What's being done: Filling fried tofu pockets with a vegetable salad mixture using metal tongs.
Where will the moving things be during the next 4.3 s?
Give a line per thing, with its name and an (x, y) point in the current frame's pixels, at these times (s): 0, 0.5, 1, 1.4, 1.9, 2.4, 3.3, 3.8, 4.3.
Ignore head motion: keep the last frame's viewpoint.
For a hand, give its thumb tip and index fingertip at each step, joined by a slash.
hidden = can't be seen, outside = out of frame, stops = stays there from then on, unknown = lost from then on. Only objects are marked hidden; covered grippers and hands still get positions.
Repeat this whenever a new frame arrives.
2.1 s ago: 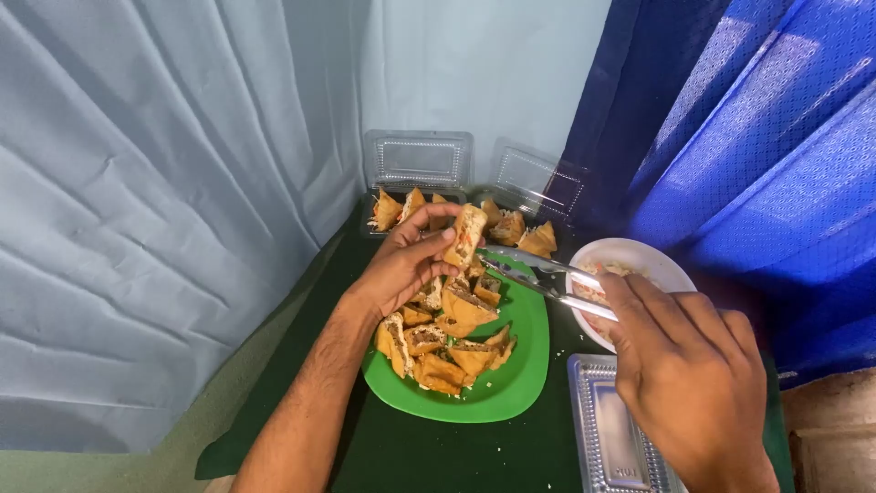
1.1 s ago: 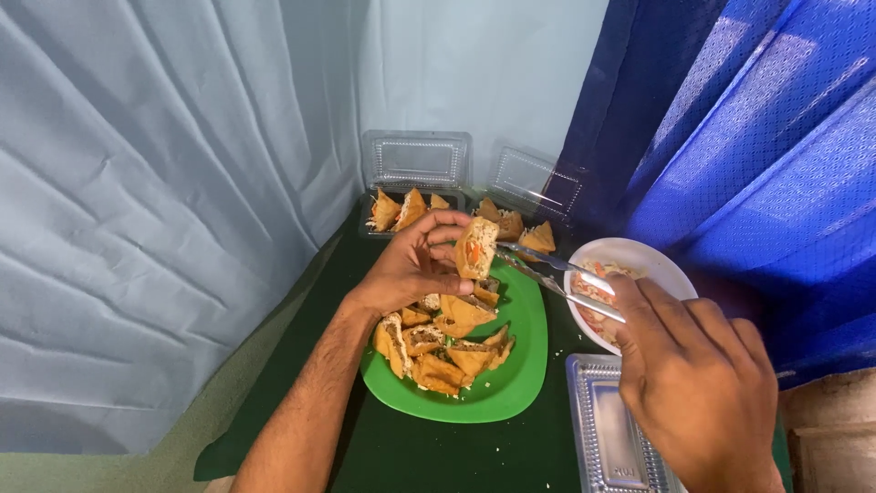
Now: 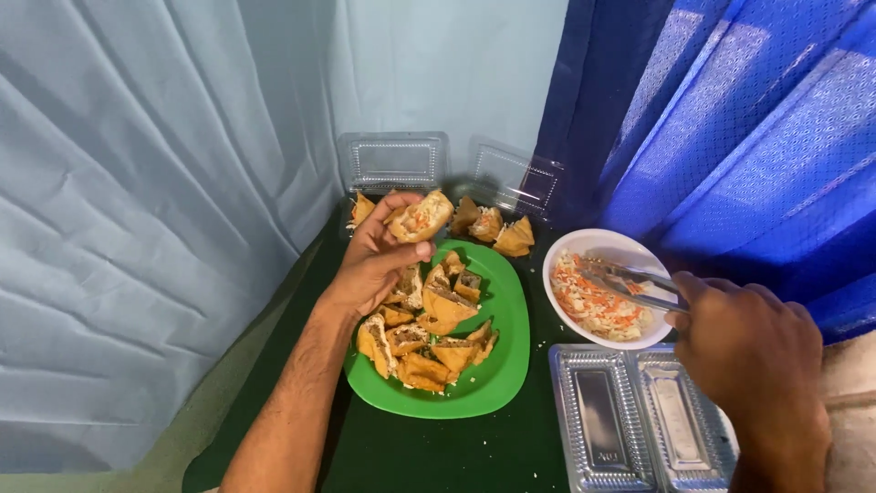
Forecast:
stuffed fried tofu pocket: (422, 218) (440, 227) (444, 231) (447, 233) (449, 234) (449, 236) (459, 246) stops
left hand: (429, 251)/(420, 203) (431, 249)/(434, 221) (431, 249)/(425, 217) (435, 251)/(427, 223) (437, 255)/(430, 224) (439, 258)/(432, 225) (444, 268)/(441, 228) stops
right hand: (678, 320)/(674, 281) (669, 310)/(651, 278) (670, 309)/(670, 286) (661, 311)/(657, 286) (669, 307)/(668, 286) (666, 312)/(653, 289) (666, 312)/(659, 285) (668, 317)/(656, 289) (668, 316)/(668, 291)

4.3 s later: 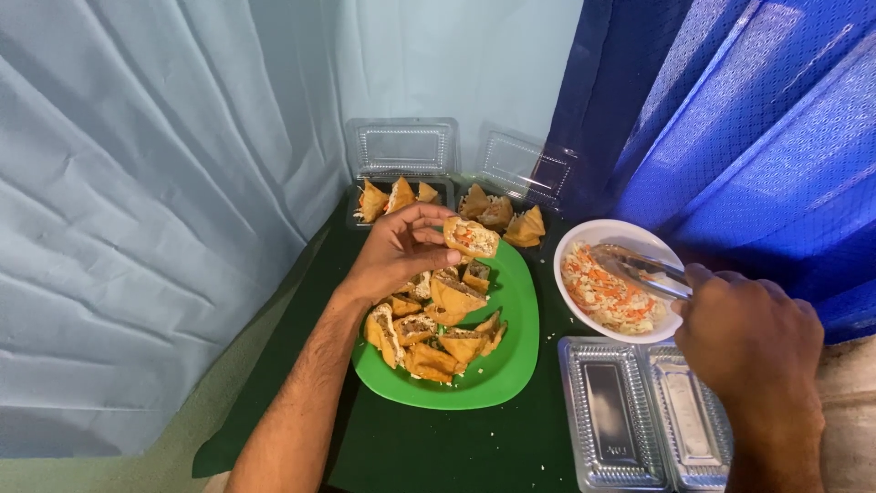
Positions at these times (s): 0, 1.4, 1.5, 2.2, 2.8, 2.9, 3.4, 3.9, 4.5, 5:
metal tongs: (652, 275) (633, 275) (633, 272) (615, 275) (568, 278) stops
left hand: (457, 261)/(454, 220) (462, 267)/(461, 226) (461, 267)/(461, 226) (465, 272)/(471, 230) stops
right hand: (684, 309)/(684, 283) (664, 306)/(659, 272) (670, 305)/(663, 275) (662, 316)/(646, 263) (617, 317)/(605, 268) (612, 317)/(601, 269) (611, 314)/(603, 263) (623, 324)/(609, 269) (610, 319)/(590, 266) (626, 321)/(609, 268)

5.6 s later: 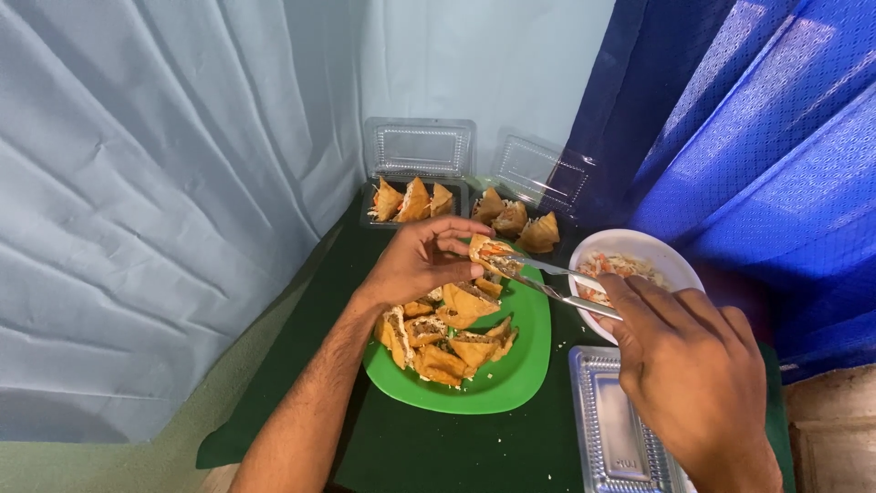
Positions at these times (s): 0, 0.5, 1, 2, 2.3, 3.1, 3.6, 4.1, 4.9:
stuffed fried tofu pocket: (494, 255) (495, 253) (494, 251) (490, 242) (490, 242) (488, 242) (490, 245) (484, 230) (485, 231)
metal tongs: (575, 288) (589, 280) (577, 285) (578, 287) (585, 278) (582, 276) (580, 279) (596, 266) (587, 274)
left hand: (482, 275)/(489, 236) (479, 272)/(484, 230) (478, 269)/(481, 230) (478, 264)/(478, 224) (477, 264)/(478, 226) (478, 265)/(472, 229) (481, 266)/(473, 230) (472, 253)/(464, 218) (473, 254)/(462, 218)
right hand: (627, 328)/(604, 276) (652, 334)/(640, 274) (635, 329)/(619, 280) (631, 330)/(615, 277) (640, 326)/(631, 271) (623, 319)/(617, 267) (631, 323)/(619, 273) (648, 307)/(644, 256) (648, 322)/(631, 272)

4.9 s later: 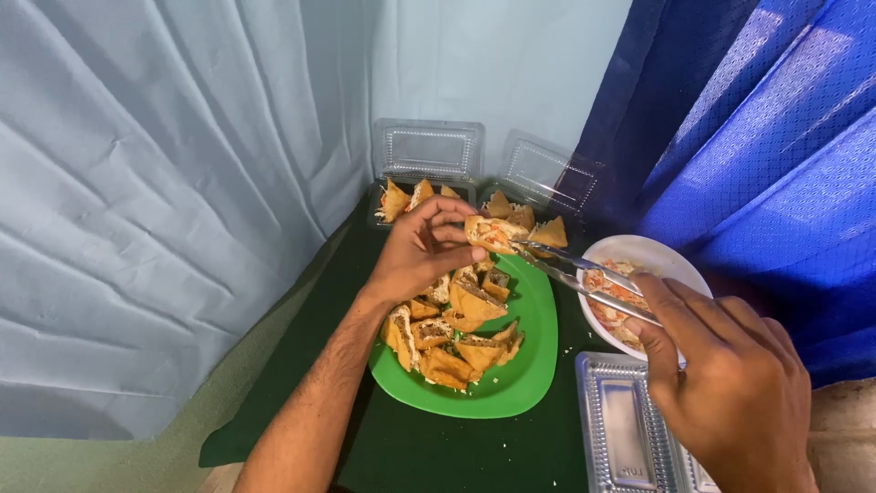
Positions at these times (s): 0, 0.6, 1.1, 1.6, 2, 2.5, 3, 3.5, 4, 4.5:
stuffed fried tofu pocket: (494, 234) (502, 248) stops
metal tongs: (597, 279) (584, 284) (592, 284) (592, 284) (580, 285) (580, 283) (582, 282) (574, 287) stops
left hand: (482, 257)/(471, 220) (489, 267)/(484, 229) (487, 268)/(483, 228) (488, 268)/(484, 228) (491, 269)/(486, 231) (488, 268)/(484, 229) (490, 273)/(481, 236) stops
right hand: (658, 328)/(642, 278) (635, 329)/(621, 276) (639, 330)/(629, 278) (641, 330)/(633, 276) (624, 329)/(616, 277) (637, 328)/(619, 273) (630, 326)/(619, 274) (622, 329)/(614, 281) (639, 331)/(625, 276) (620, 329)/(613, 281)

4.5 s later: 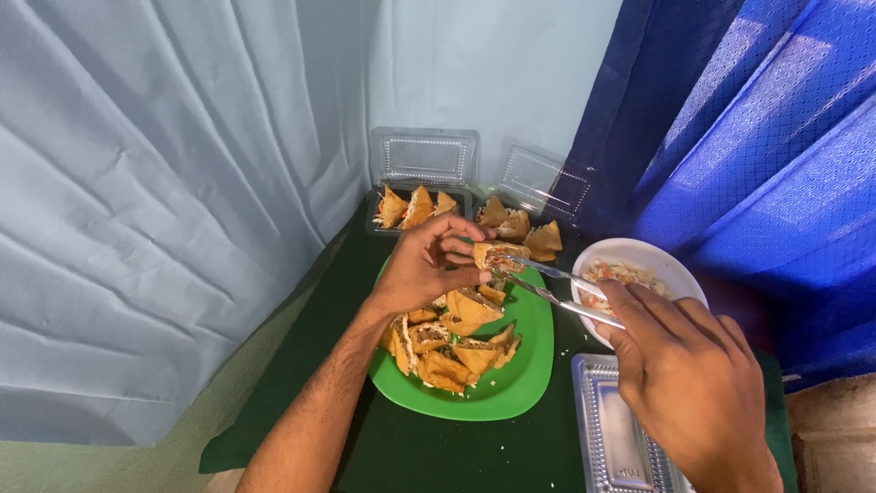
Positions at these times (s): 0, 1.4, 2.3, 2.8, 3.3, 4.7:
stuffed fried tofu pocket: (500, 256) (497, 251) (500, 257) (499, 254) (477, 231) (467, 237)
metal tongs: (571, 290) (572, 288) (572, 288) (577, 285) (582, 269) (667, 296)
left hand: (488, 280)/(481, 242) (486, 274)/(477, 237) (488, 279)/(481, 240) (486, 277)/(479, 238) (466, 254)/(461, 213) (451, 241)/(445, 222)
right hand: (612, 330)/(605, 283) (631, 331)/(610, 280) (624, 332)/(607, 282) (625, 329)/(613, 277) (626, 318)/(627, 265) (705, 331)/(699, 314)

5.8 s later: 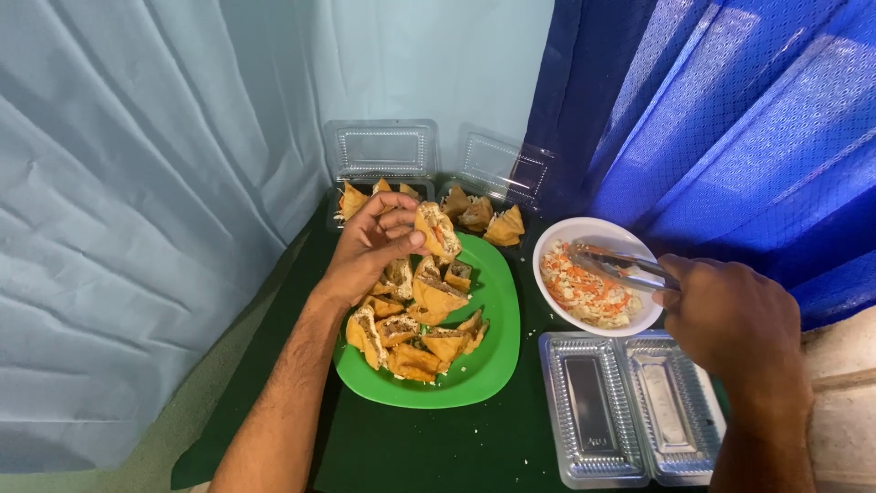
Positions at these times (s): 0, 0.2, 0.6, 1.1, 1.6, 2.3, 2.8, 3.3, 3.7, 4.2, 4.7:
stuffed fried tofu pocket: (438, 231) (439, 230) (438, 231) (448, 242) (451, 241) (454, 248) stops
metal tongs: (627, 267) (626, 269) (625, 271) (625, 260) (573, 261) (544, 272) (546, 273) (538, 273) stops
left hand: (421, 238)/(415, 210) (422, 238)/(416, 210) (422, 239)/(416, 210) (432, 253)/(439, 214) (443, 267)/(440, 213) (451, 277)/(447, 222) stops
right hand: (664, 299)/(656, 270) (664, 296)/(653, 269) (661, 297)/(650, 264) (662, 286)/(653, 262) (611, 298)/(606, 253) (572, 305)/(564, 260) (579, 303)/(577, 261) (572, 303)/(568, 261) (575, 303)/(568, 261) (588, 304)/(579, 262) (580, 304)/(576, 263)

